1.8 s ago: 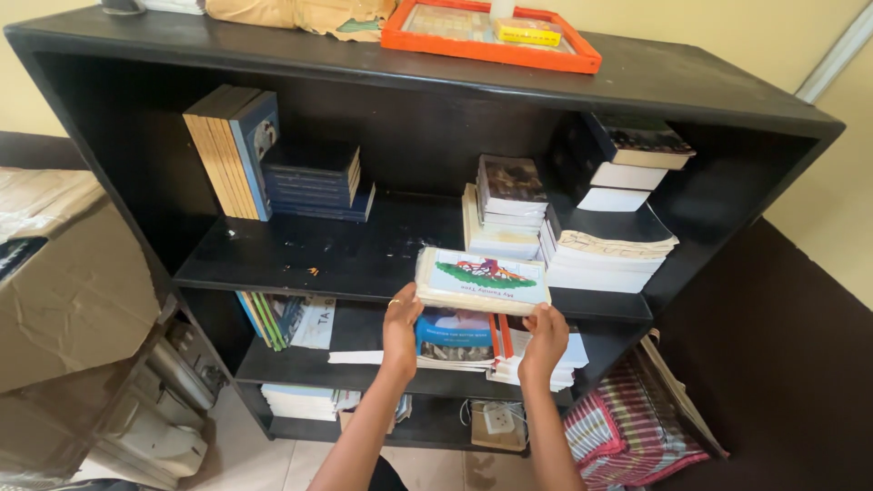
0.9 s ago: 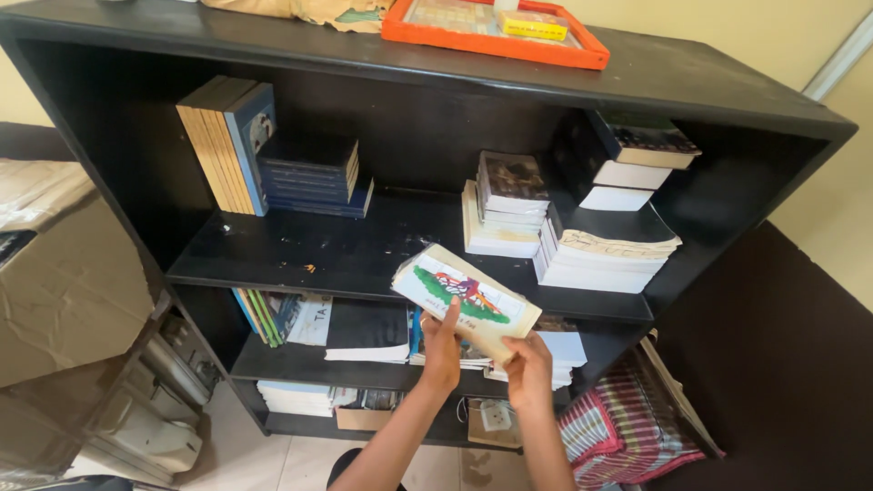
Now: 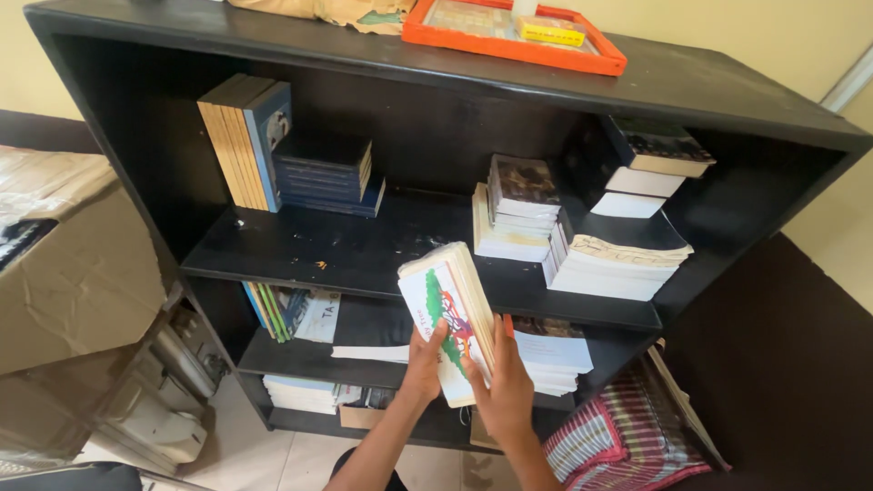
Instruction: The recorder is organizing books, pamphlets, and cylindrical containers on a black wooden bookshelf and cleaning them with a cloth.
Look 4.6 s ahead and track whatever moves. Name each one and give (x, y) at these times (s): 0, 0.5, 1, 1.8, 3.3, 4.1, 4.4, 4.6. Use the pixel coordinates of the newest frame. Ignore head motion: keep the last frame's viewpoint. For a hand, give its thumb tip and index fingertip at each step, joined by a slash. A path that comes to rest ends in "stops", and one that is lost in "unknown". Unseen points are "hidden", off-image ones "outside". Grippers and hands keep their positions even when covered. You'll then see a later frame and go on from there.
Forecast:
plastic-wrapped pack of cream pamphlets: (454, 322) (450, 323) (435, 280) (428, 219) (441, 202) (419, 180) (411, 179) (419, 180)
white family tree card: (442, 322) (443, 324) (422, 271) (425, 208) (432, 190) (416, 170) (414, 172) (422, 176)
left hand: (441, 323)/(442, 308) (444, 325)/(432, 305) (419, 274)/(418, 271) (419, 220)/(422, 220) (434, 199)/(427, 204) (423, 183)/(396, 189) (420, 188)/(394, 189) (424, 192)/(397, 184)
right hand: (466, 357)/(500, 318) (461, 361)/(495, 327) (449, 358)/(466, 330) (470, 224)/(466, 231) (481, 207)/(471, 207) (462, 202)/(437, 212) (448, 211)/(426, 228) (447, 220)/(428, 234)

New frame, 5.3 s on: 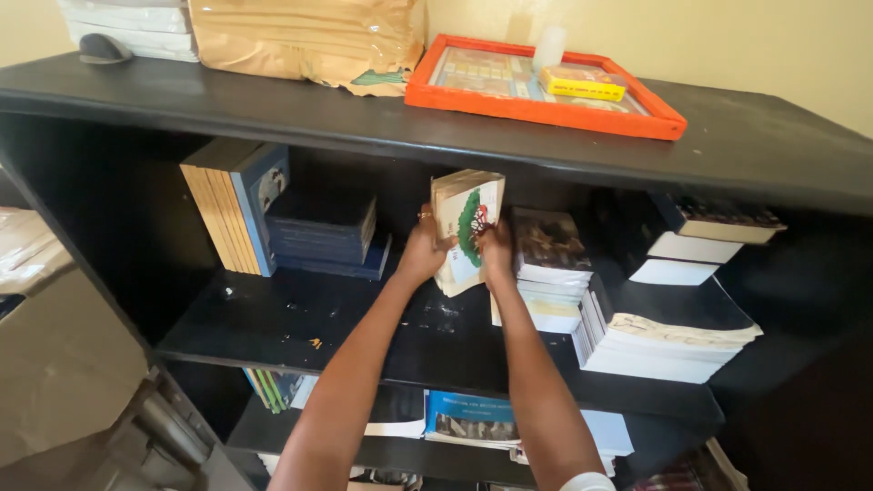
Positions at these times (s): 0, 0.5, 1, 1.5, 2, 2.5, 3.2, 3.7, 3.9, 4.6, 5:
plastic-wrapped pack of cream pamphlets: (462, 229) (463, 218) (460, 217) (461, 221) (459, 232) (461, 230) (469, 219) (468, 208) stops
white family tree card: (473, 229) (471, 216) (464, 225) (560, 213) (513, 180) hidden hidden hidden hidden hidden hidden
left hand: (453, 239)/(439, 214) (452, 228)/(441, 194) (451, 237)/(436, 215) (446, 232)/(436, 211) (443, 237)/(436, 207) (447, 237)/(438, 203) (448, 251)/(442, 222) (444, 245)/(431, 211) (442, 247)/(432, 208) (451, 246)/(446, 227) (437, 249)/(437, 217)
right hand: (485, 231)/(481, 221) (476, 225)/(487, 212) (474, 238)/(491, 220) (558, 221)/(574, 217) (512, 215)/(514, 197) (476, 246)/(490, 226) (478, 252)/(499, 231) (479, 241)/(494, 221) stops

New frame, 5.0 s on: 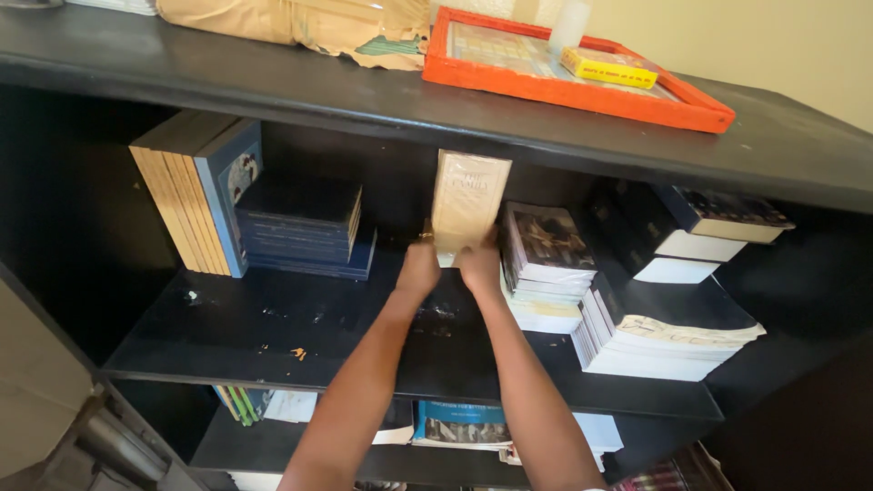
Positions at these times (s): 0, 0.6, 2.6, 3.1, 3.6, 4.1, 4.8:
plastic-wrapped pack of cream pamphlets: (468, 206) (467, 208) (489, 267) stops
left hand: (429, 251)/(429, 218) (433, 257)/(430, 240) unknown
right hand: (469, 245)/(494, 219) (465, 251)/(506, 221) (202, 465)/(191, 462) outside outside outside outside

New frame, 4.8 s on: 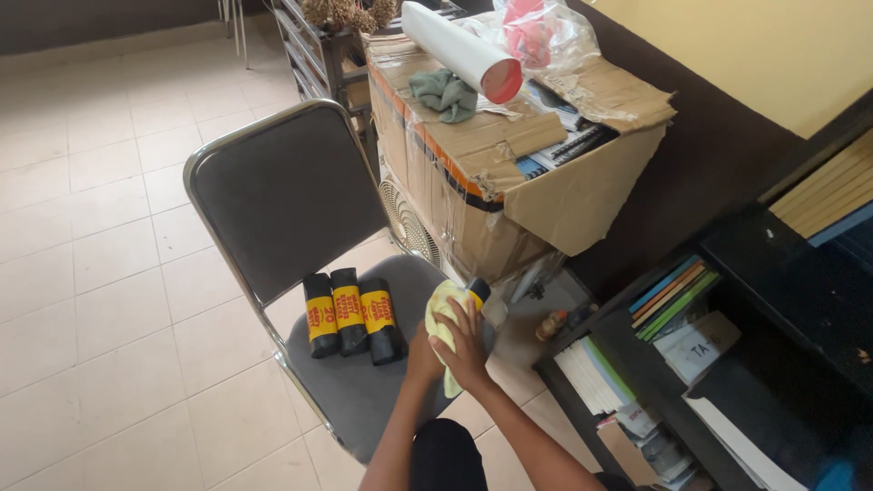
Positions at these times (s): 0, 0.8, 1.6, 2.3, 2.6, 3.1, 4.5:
yellow cleaning cloth: (449, 321) (507, 367) (586, 411) outside outside outside outside
black refuse sack roll with yellow label: (468, 303) (481, 336) (553, 367) (655, 369) (721, 358) (742, 241) (756, 240)
left hand: (452, 342)/(438, 322) (456, 354)/(468, 346) (514, 368)/(518, 367) (652, 410)/(629, 370) (713, 408)/(683, 349) (718, 282)/(716, 228) (746, 266)/(749, 224)
right hand: (436, 336)/(443, 311) (487, 368)/(505, 341) (546, 387)/(550, 356) (640, 442)/(675, 413) (636, 466)/(658, 444) (653, 478)/(666, 455) (635, 473)/(643, 452)

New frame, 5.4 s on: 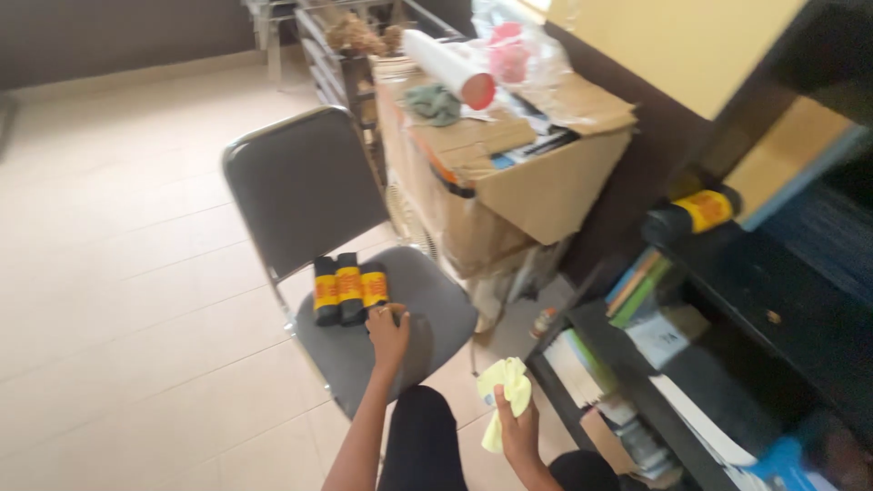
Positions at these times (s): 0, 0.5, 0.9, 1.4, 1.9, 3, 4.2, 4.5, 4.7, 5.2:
yellow cleaning cloth: (503, 390) (468, 383) (463, 380) (453, 366) (458, 310) (529, 312) (559, 397) (599, 346) (562, 308) (541, 369)
black refuse sack roll with yellow label: (375, 291) (370, 288) (368, 281) (394, 294) (447, 280) (520, 294) (519, 322) (529, 327) (531, 336) (542, 331)
left hand: (407, 314)/(401, 308) (374, 292)/(360, 294) (382, 298)/(359, 292) (407, 321)/(383, 311) (452, 322)/(435, 293) (496, 314)/(505, 311) (508, 330)/(523, 316) (524, 338)/(520, 316) (521, 340)/(528, 326) (516, 347)/(519, 328)
right hand: (499, 389)/(506, 375) (461, 380)/(471, 365) (455, 381)/(465, 364) (446, 363)/(456, 350) (445, 316)/(464, 294) (516, 331)/(536, 296) (554, 381)/(555, 365) (607, 350)/(622, 326) (544, 335)/(571, 290) (524, 402)/(538, 359)

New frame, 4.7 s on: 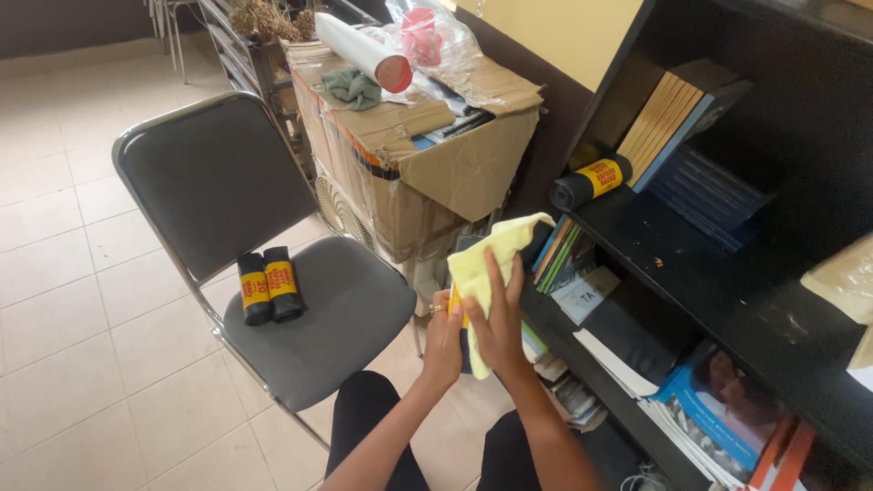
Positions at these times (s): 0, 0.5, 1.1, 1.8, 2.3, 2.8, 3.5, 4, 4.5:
yellow cleaning cloth: (487, 271) (476, 331) (508, 313) (475, 383) (476, 411) (492, 431) (473, 411) (557, 312) (565, 272)
black refuse sack roll with yellow label: (461, 299) (470, 292) (477, 329) (448, 291) (465, 293) (490, 306) (508, 299) (604, 217) (606, 200)
left hand: (455, 307)/(462, 294) (450, 313)/(454, 297) (488, 358)/(466, 314) (431, 297)/(467, 305) (448, 302)/(481, 292) (460, 307)/(511, 301) (490, 292)/(540, 301) (551, 269)/(554, 240) (561, 234)/(557, 213)
right hand: (474, 298)/(494, 255) (463, 362)/(473, 323) (527, 292)/(511, 278) (480, 370)/(487, 341) (486, 362)/(492, 333) (519, 355)/(484, 346) (487, 365)/(477, 355) (571, 259)/(559, 262) (579, 223)/(562, 234)

